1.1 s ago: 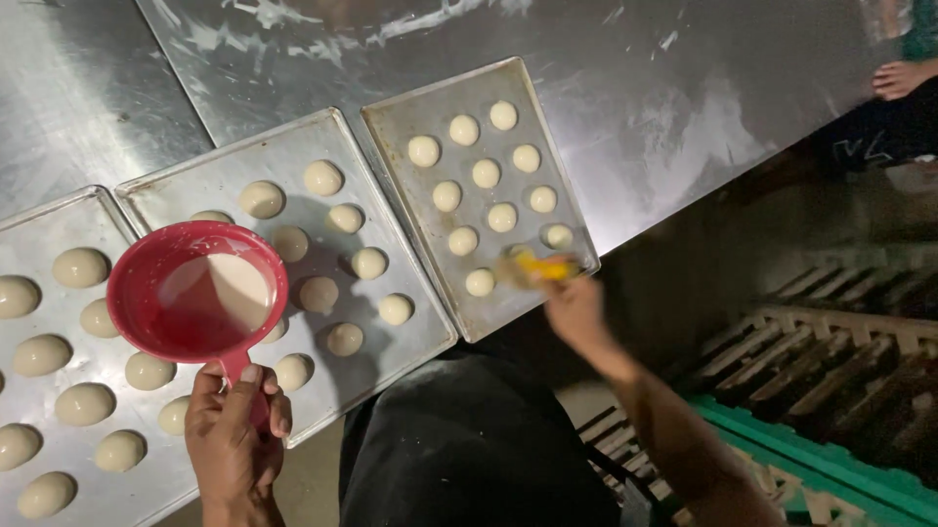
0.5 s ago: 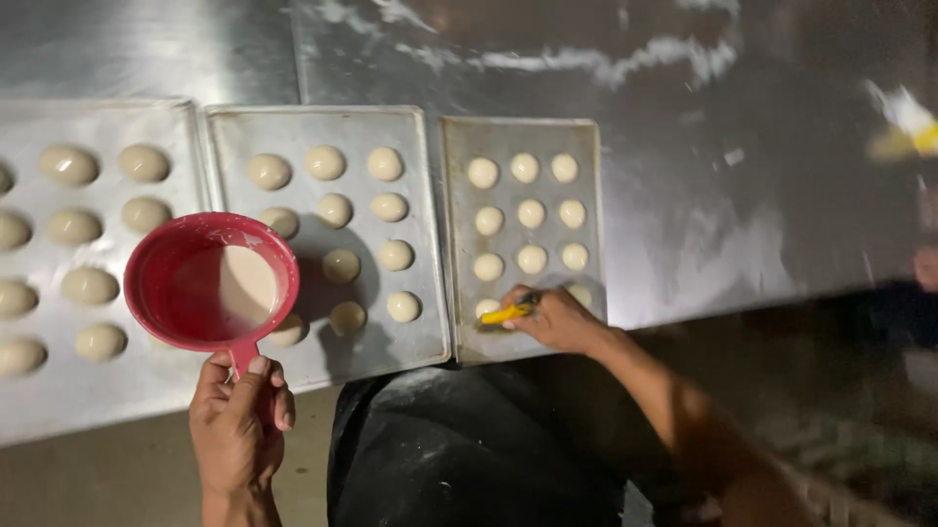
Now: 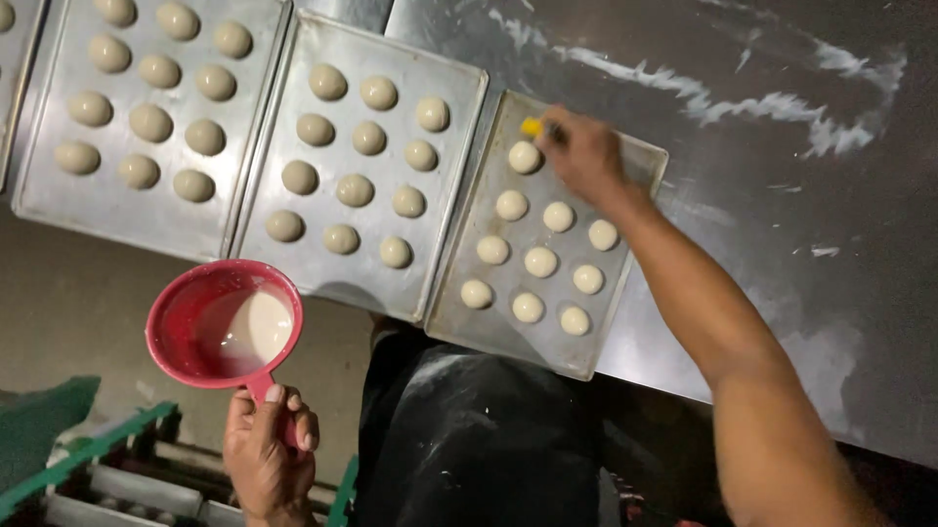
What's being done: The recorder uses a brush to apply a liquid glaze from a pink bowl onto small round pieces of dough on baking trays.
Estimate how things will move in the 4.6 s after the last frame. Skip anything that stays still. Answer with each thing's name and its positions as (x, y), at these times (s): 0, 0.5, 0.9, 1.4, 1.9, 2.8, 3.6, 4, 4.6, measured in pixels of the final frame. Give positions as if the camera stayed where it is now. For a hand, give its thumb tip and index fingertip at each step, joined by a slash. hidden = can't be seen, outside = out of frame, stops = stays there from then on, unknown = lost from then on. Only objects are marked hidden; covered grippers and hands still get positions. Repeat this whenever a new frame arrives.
pink plastic bowl with handle: (224, 325) (307, 358) (348, 345) (331, 357) (283, 350) outside outside outside outside
yellow and black pastry brush: (541, 130) (615, 159) (579, 360) (662, 181) (597, 348) outside outside outside outside
left hand: (272, 390)/(270, 389) (353, 426)/(351, 420) (386, 411)/(381, 407) (373, 419)/(369, 415) (326, 406)/(324, 405) (34, 490)/(52, 468) outside outside outside
right hand: (545, 143)/(550, 127) (602, 175)/(610, 169) (598, 355)/(575, 339) (664, 193)/(668, 183) (588, 347)/(600, 340) outside outside outside outside

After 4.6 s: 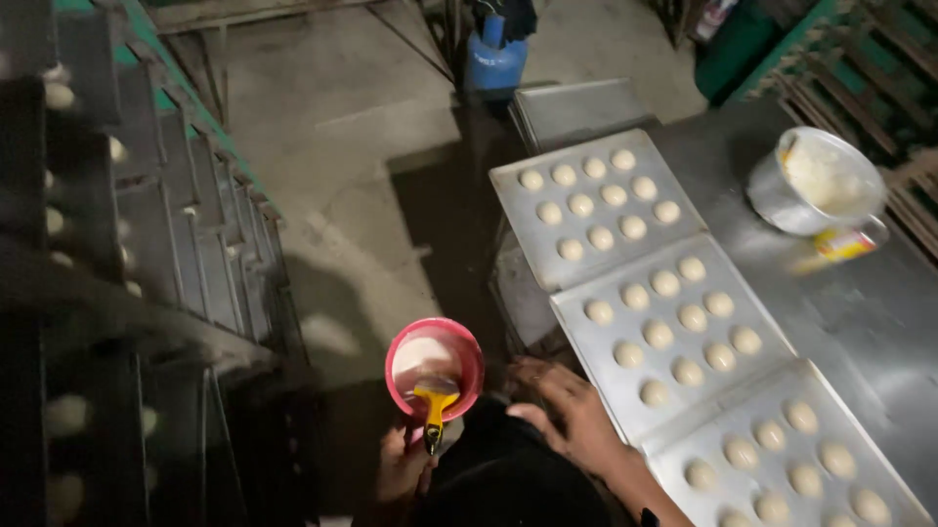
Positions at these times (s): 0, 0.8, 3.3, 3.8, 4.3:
pink plastic bowl with handle: (435, 369) (348, 147) hidden hidden hidden
yellow and black pastry brush: (435, 410) (351, 168) hidden hidden hidden
left hand: (434, 443)/(434, 427) (356, 189)/(356, 189) unknown
right hand: (509, 421)/(511, 376) (426, 135)/(420, 124) outside outside outside

